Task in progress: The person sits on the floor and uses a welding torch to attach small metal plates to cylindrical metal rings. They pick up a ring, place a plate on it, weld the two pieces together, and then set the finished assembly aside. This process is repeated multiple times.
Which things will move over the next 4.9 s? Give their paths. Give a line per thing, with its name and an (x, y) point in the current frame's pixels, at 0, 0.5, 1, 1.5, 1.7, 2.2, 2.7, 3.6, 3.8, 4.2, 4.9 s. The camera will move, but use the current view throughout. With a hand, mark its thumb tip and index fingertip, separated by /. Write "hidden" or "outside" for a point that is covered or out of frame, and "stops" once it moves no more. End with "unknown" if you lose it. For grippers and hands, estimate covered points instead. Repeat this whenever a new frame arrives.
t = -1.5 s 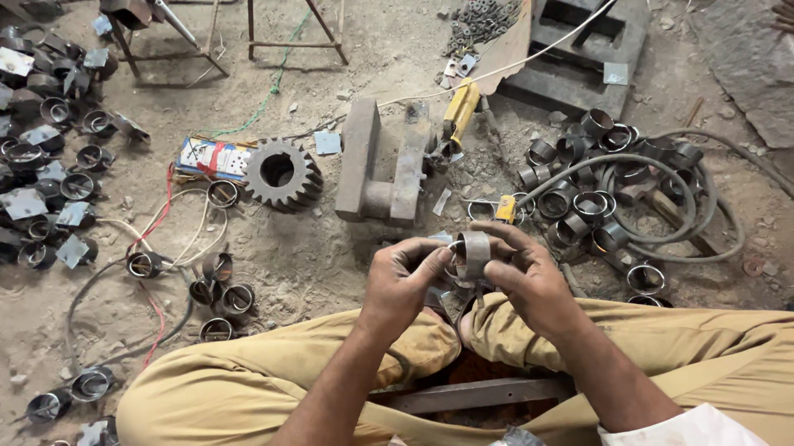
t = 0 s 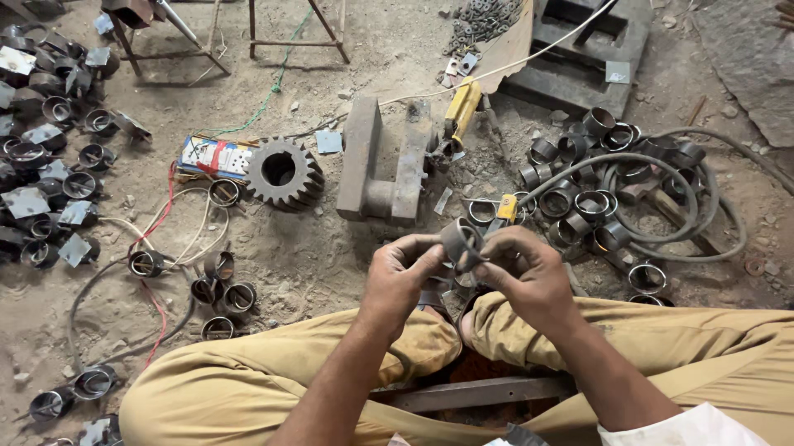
metal ring with cross pin: (460, 244) (456, 251) (445, 274) (403, 185) stops
left hand: (440, 247)/(447, 241) (441, 249)/(443, 230) (456, 263)/(452, 243) (387, 229)/(374, 210) (386, 228)/(374, 209) (386, 228)/(374, 207) (390, 230)/(377, 209) (394, 234)/(381, 212) stops
right hand: (479, 271)/(483, 256) (468, 278)/(484, 238) (471, 300)/(467, 244) (424, 201)/(435, 164) (426, 202)/(437, 166) (449, 212)/(469, 180) (464, 260)/(459, 250) (451, 268)/(451, 250) (452, 267)/(452, 249) (456, 266)/(456, 255) (457, 242)/(458, 233)

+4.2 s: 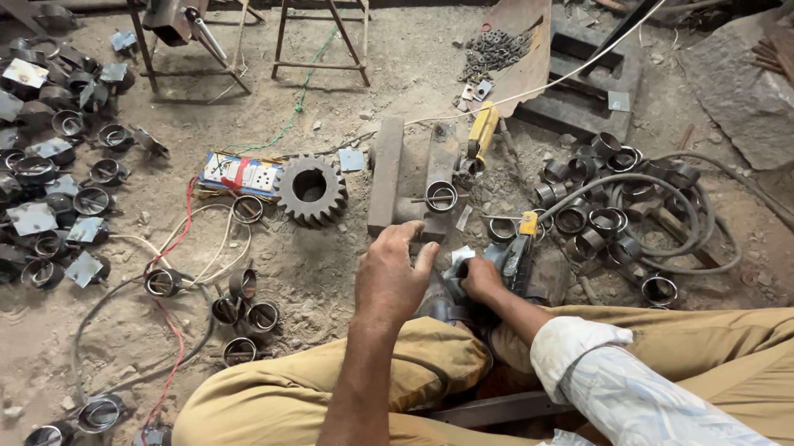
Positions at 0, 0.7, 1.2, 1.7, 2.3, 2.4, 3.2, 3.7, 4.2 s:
right hand: (463, 280)/(462, 269) (468, 255)/(469, 247) (460, 189)/(463, 186) (456, 182)/(462, 175) (457, 216)/(449, 165) (455, 215)/(447, 163) (452, 218)/(447, 167) stops

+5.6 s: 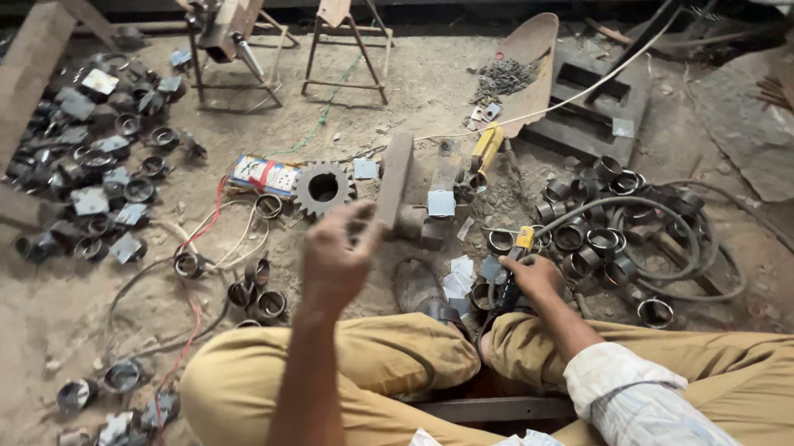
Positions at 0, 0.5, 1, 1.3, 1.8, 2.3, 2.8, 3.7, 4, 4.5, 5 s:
yellow and black welding electrode holder: (517, 258) (514, 255) (543, 241) (545, 234) (565, 235) (580, 226) (550, 230) (506, 231) stops
metal pliers: hidden (297, 440) (301, 411) (290, 396) (175, 441) (140, 312) (400, 218) (425, 221) stops
left hand: (377, 222)/(367, 203) (219, 369)/(202, 368) (317, 403)/(288, 407) (311, 407)/(295, 415) (207, 416)/(198, 413) (172, 329)/(170, 303) (407, 242)/(388, 240) (424, 254)/(412, 225) (421, 254)/(415, 229) stops
right hand: (501, 260)/(519, 266) (516, 227)/(518, 229) (565, 193)/(560, 196) (562, 216)/(549, 220) (565, 216)/(555, 222) (564, 220)/(558, 224) (525, 252)/(533, 242) (481, 265)/(500, 247) stops

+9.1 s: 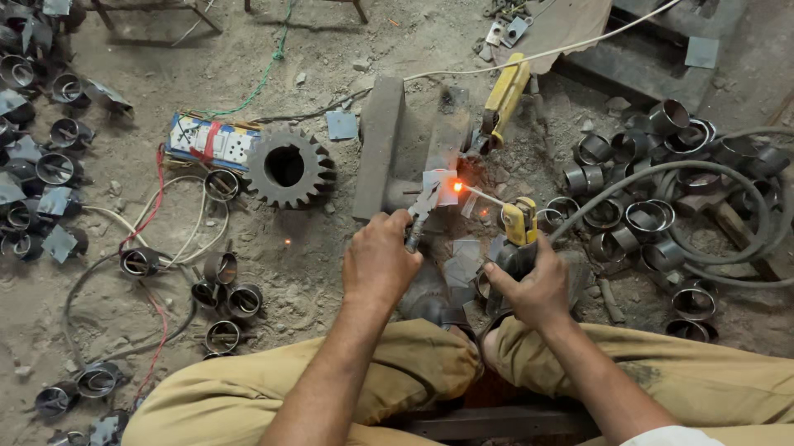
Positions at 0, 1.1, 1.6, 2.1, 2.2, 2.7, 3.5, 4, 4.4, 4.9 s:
yellow and black welding electrode holder: (519, 240) (530, 237) (521, 240) (521, 240) (521, 241) (536, 238) (526, 245) (563, 231) (554, 232) (550, 234)
right hand: (487, 266)/(511, 238) (496, 261)/(522, 236) (491, 267)/(515, 245) (493, 268)/(514, 246) (494, 270)/(514, 248) (502, 261)/(526, 245) (496, 269)/(517, 251) (518, 253)/(547, 236) (513, 256)/(539, 239) (509, 258)/(537, 232)

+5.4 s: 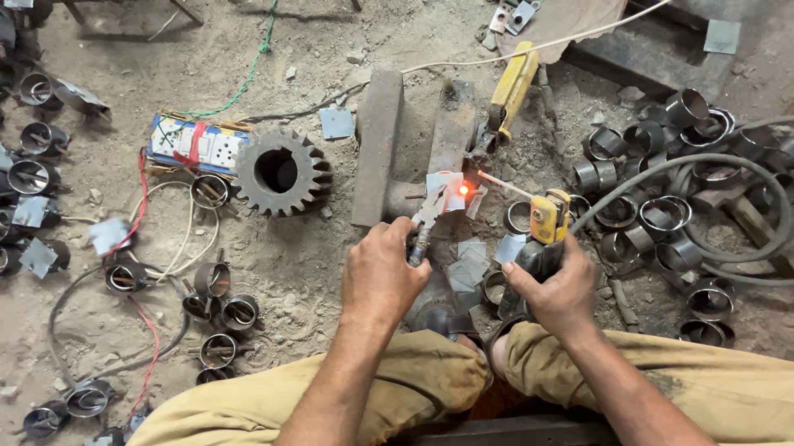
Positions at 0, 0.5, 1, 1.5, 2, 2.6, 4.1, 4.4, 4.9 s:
yellow and black welding electrode holder: (545, 237) (507, 228) (517, 226) (508, 228) (527, 229) (509, 229) (513, 272) (504, 275) (504, 271)
right hand: (506, 263)/(531, 234) (474, 258)/(500, 240) (477, 259)/(503, 228) (475, 260)/(500, 235) (484, 255)/(514, 229) (476, 259)/(501, 237) (489, 292)/(510, 260) (481, 293)/(503, 260) (484, 293)/(511, 259)

